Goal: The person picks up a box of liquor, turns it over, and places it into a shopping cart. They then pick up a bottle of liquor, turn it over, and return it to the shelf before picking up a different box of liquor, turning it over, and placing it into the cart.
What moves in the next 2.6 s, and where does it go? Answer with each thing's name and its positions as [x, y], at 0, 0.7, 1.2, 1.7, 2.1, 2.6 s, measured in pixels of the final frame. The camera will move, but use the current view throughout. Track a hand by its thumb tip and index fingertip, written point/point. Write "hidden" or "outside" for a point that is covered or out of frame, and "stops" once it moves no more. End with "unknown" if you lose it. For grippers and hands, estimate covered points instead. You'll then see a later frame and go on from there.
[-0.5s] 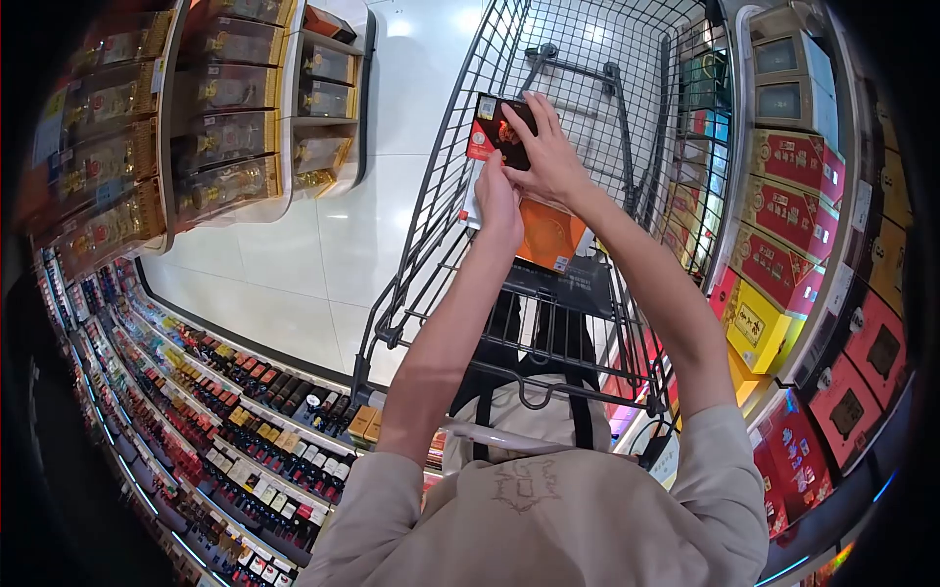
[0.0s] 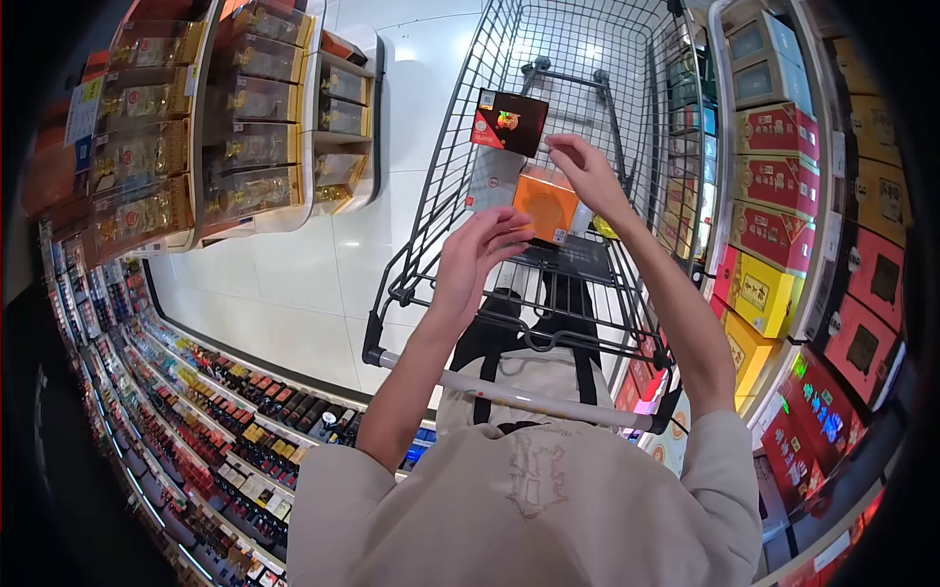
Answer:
left hand: [489, 211]/[512, 210] [469, 453]/[480, 453] [489, 512]/[489, 508] [412, 522]/[411, 525] [412, 533]/[409, 535] [459, 546]/[456, 549]
right hand: [555, 151]/[553, 135] [545, 471]/[547, 454] [489, 532]/[492, 526] [434, 542]/[439, 540] [423, 543]/[428, 541] [462, 560]/[468, 558]

